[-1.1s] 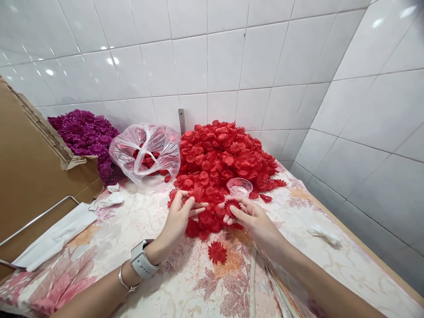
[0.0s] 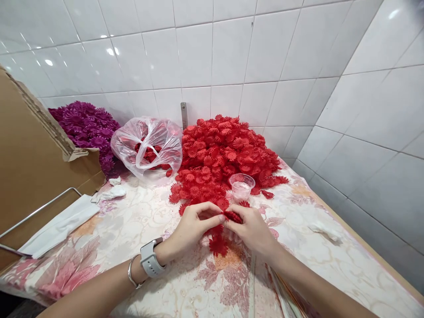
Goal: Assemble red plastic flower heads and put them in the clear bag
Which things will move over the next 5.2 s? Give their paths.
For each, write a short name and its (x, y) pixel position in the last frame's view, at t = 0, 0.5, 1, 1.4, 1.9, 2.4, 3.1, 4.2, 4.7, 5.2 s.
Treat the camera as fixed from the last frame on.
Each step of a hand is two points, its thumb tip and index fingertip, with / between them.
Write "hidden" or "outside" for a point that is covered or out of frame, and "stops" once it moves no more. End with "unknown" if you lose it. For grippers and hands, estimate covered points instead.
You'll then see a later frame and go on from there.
stack of red plastic petals: (231, 216) (229, 207) (231, 207) (233, 219) (233, 209) (239, 202) (232, 218) (229, 212) (228, 213) (231, 208)
left hand: (224, 217)/(225, 217) (216, 203)/(211, 212) (209, 205)/(213, 205) (226, 221)/(226, 220) (219, 206)/(213, 215) (199, 192)/(195, 194) (224, 220)/(221, 218) (222, 215)/(224, 213) (221, 212)/(215, 216) (204, 203)/(203, 193)
right hand: (219, 218)/(225, 227) (226, 201)/(225, 211) (225, 206)/(227, 215) (221, 221)/(229, 230) (225, 203)/(225, 218) (234, 198)/(235, 208) (221, 220)/(229, 229) (222, 210)/(226, 221) (218, 213)/(218, 224) (227, 204)/(225, 212)

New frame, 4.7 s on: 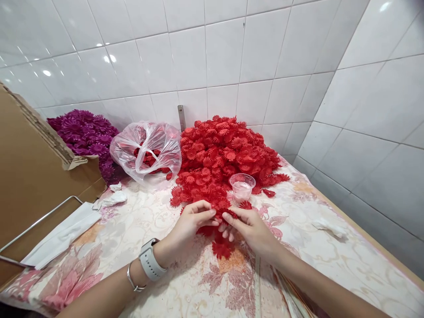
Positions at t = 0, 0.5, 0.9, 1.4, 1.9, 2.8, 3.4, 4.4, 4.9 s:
stack of red plastic petals: (229, 215) (232, 209) (234, 219) (230, 209) (235, 216) (232, 204) (226, 212) (235, 222) (231, 208)
left hand: (222, 214)/(216, 218) (204, 205)/(203, 196) (225, 220)/(223, 222) (213, 205)/(211, 206) (224, 219)/(223, 218) (203, 203)/(195, 198) (219, 212)/(218, 216) (228, 222)/(224, 222) (215, 206)/(209, 209)
right hand: (219, 215)/(220, 226) (227, 206)/(226, 213) (222, 221)/(228, 230) (228, 204)/(224, 213) (221, 215)/(227, 223) (231, 202)/(230, 209) (223, 214)/(218, 217) (219, 223)/(235, 226) (230, 204)/(229, 206)

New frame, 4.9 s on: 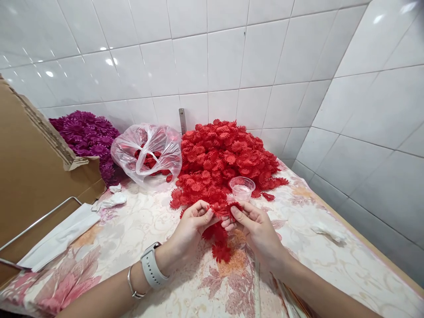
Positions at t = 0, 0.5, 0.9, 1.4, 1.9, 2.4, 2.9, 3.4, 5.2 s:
stack of red plastic petals: (231, 210) (230, 215) (227, 217) (234, 209) (230, 223) (232, 215) (223, 216) (222, 220) (222, 215)
left hand: (216, 208)/(210, 211) (219, 217)/(220, 217) (222, 218)/(220, 222) (207, 205)/(202, 196) (224, 221)/(221, 227) (208, 199)/(203, 202) (224, 217)/(220, 228) (224, 222)/(214, 231) (222, 221)/(215, 217)
right hand: (231, 207)/(229, 209) (224, 216)/(228, 223) (221, 221)/(226, 225) (231, 205)/(231, 208) (221, 229)/(232, 228) (229, 211)/(240, 216) (227, 216)/(231, 222) (224, 222)/(226, 225) (227, 217)/(228, 222)

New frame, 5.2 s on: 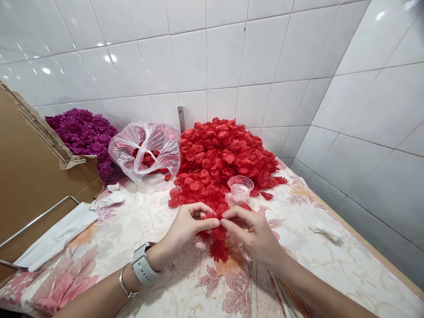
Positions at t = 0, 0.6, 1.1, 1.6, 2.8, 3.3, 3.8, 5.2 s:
stack of red plastic petals: (221, 215) (244, 214) stops
left hand: (220, 221)/(212, 217) (197, 199)/(200, 190) (199, 204)/(204, 196) (191, 198)/(196, 191) (217, 232)/(222, 226) (212, 224)/(216, 213) (218, 241)/(225, 232) (170, 176)/(170, 171)

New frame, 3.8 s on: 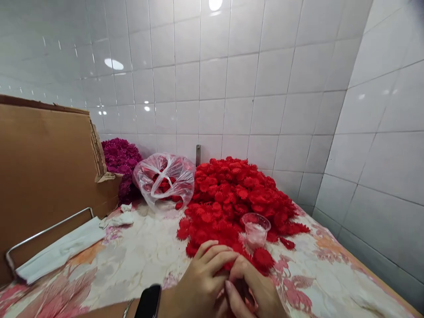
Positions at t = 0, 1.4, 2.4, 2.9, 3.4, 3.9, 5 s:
small red plastic flower head: (179, 205) (179, 205) (176, 204) (172, 212) (171, 211) (170, 211) (174, 219)
left hand: (235, 284)/(243, 274) (184, 203)/(184, 198) (181, 201)/(184, 203) (173, 193)/(170, 217) (187, 209)/(188, 211) (173, 197)/(174, 210) (174, 200)/(183, 206)
right hand: (228, 283)/(231, 297) (227, 291)/(224, 305) (226, 297)/(224, 308) (225, 301)/(221, 314) (224, 301)/(221, 314) (223, 303)/(222, 317) (224, 304)/(222, 317)

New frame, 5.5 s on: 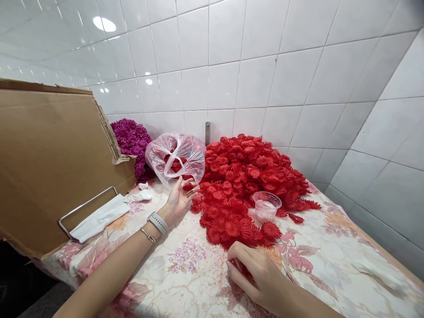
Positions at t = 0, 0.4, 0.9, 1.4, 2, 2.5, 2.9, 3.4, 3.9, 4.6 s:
left hand: (183, 179)/(192, 180) (183, 180)/(190, 184) (199, 232)/(203, 220) (199, 188)/(199, 184) (195, 181)/(197, 186) (191, 181)/(193, 189) (191, 182)/(194, 184) (193, 185)/(197, 184) (187, 175)/(192, 184) (189, 179)/(187, 185)

